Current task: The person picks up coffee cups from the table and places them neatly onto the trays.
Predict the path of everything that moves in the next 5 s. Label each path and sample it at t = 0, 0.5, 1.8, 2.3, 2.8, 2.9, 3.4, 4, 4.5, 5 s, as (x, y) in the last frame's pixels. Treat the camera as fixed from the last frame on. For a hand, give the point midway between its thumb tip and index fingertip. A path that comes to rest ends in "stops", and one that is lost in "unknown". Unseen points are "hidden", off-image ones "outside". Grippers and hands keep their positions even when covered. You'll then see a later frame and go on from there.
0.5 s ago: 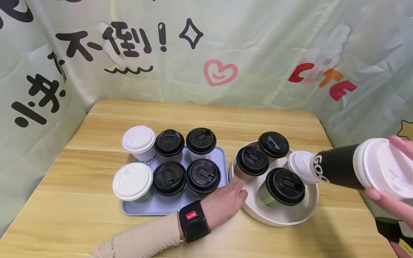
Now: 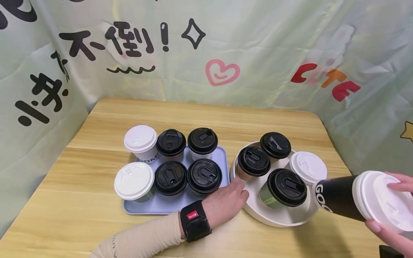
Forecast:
black paper cup with white lid: hidden (339, 204) (314, 200) (312, 201) (311, 201) (310, 201) (311, 200) (318, 197) (310, 198) (308, 200)
green paper cup with black lid: (283, 188) (283, 188) (278, 188) (277, 187) (275, 186) (275, 186) (275, 186) (275, 186) (275, 186) (272, 187)

